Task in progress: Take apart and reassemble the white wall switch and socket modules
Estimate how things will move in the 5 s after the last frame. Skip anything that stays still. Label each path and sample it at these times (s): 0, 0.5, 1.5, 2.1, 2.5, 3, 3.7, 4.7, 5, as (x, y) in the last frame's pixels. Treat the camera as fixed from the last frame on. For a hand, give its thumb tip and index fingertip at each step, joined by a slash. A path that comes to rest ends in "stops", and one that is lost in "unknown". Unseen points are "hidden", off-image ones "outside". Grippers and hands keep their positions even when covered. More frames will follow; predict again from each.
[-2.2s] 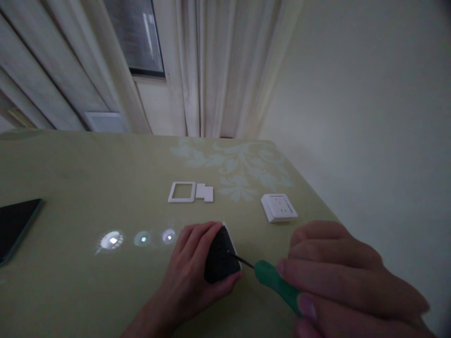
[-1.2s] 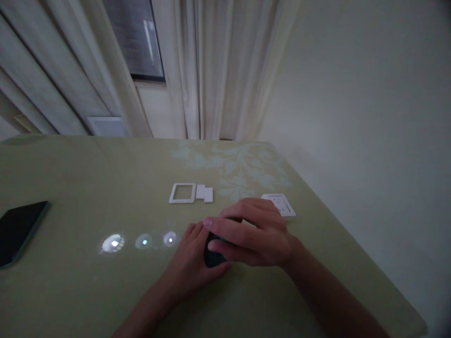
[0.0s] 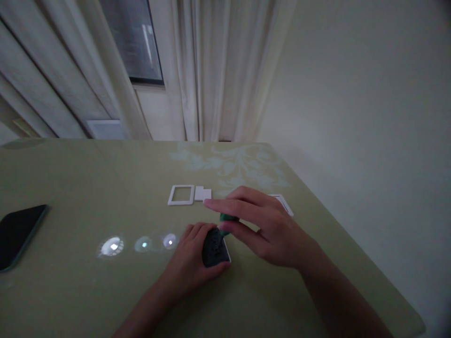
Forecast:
green-handled screwdriver: (225, 223) (224, 221) (223, 223) (224, 222) (226, 219) (232, 236) (228, 223) (232, 227) (230, 221)
right hand: (223, 225)/(206, 205) (221, 229)/(203, 196) (223, 223)/(206, 187) (222, 222)/(204, 194) (219, 223)/(204, 197) (218, 241)/(224, 223) (220, 224)/(206, 206) (218, 229)/(217, 214) (236, 213)/(213, 185)

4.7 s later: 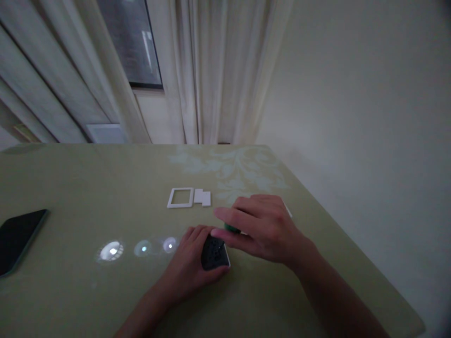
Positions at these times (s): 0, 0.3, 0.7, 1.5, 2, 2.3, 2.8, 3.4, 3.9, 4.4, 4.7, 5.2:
green-handled screwdriver: (230, 229) (228, 223) (229, 223) (226, 225) (229, 222) (222, 228) (224, 229) (226, 221) (222, 220) (223, 216) (227, 218) (229, 212)
white switch base with black interior: (215, 252) (215, 251) (214, 252) (214, 252) (212, 254) (212, 253) (213, 252) (214, 251) (213, 248) (215, 240) (215, 232) (214, 229)
left hand: (221, 262)/(220, 237) (223, 263)/(219, 232) (222, 262)/(220, 237) (222, 263)/(219, 231) (221, 261)/(220, 236) (219, 260)/(219, 237) (220, 261)/(219, 228) (221, 261)/(220, 233) (221, 260)/(219, 229) (223, 260)/(219, 229) (224, 255)/(220, 226) (224, 254)/(221, 225)
right hand: (216, 231)/(216, 216) (234, 215)/(211, 188) (216, 225)/(217, 214) (229, 221)/(208, 193) (220, 221)/(213, 205) (217, 235)/(200, 223) (226, 243)/(194, 214) (214, 231)/(211, 211) (221, 227)/(203, 202) (209, 221)/(218, 198) (213, 219)/(222, 199) (219, 221)/(222, 207)

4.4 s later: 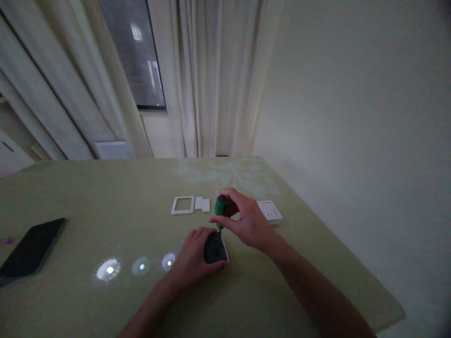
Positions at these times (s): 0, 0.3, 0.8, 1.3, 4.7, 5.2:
green-handled screwdriver: (220, 215) (223, 217) (224, 213) (226, 216) hidden (241, 224)
white switch base with black interior: (215, 248) (214, 246) (214, 245) (216, 247) (223, 269) (223, 269)
right hand: (208, 219)/(215, 201) (211, 218)/(219, 201) (217, 220)/(219, 209) (214, 216)/(227, 211) unknown

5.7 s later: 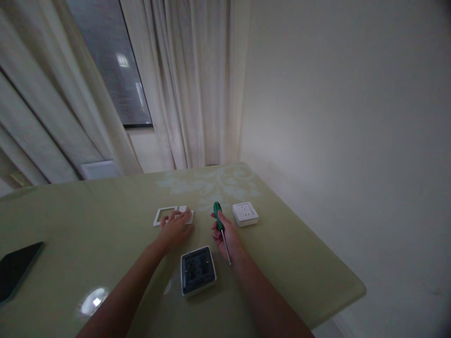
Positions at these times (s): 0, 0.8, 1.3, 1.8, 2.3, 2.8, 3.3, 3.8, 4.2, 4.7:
green-handled screwdriver: (221, 228) (220, 235) stops
white rocker plate: (190, 217) (187, 257) (193, 273) (193, 277) (193, 277) (194, 277) (194, 274) stops
left hand: (190, 225)/(194, 214) (188, 262)/(188, 245) (199, 282)/(199, 258) (198, 287)/(200, 265) (199, 285)/(199, 269) (199, 284)/(196, 272) (197, 282)/(200, 263) (196, 283)/(199, 259) (197, 283)/(198, 260) (199, 284)/(199, 265)

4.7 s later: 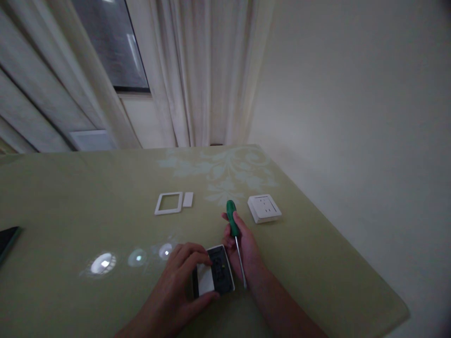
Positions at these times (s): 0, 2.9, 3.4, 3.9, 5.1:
white switch base with black interior: (214, 273) (212, 274) (214, 275) (213, 281) (219, 292)
left hand: (211, 288)/(211, 267) (215, 289)/(212, 278) (205, 283)/(208, 276) (205, 275)/(211, 258) (203, 217)/(204, 217)

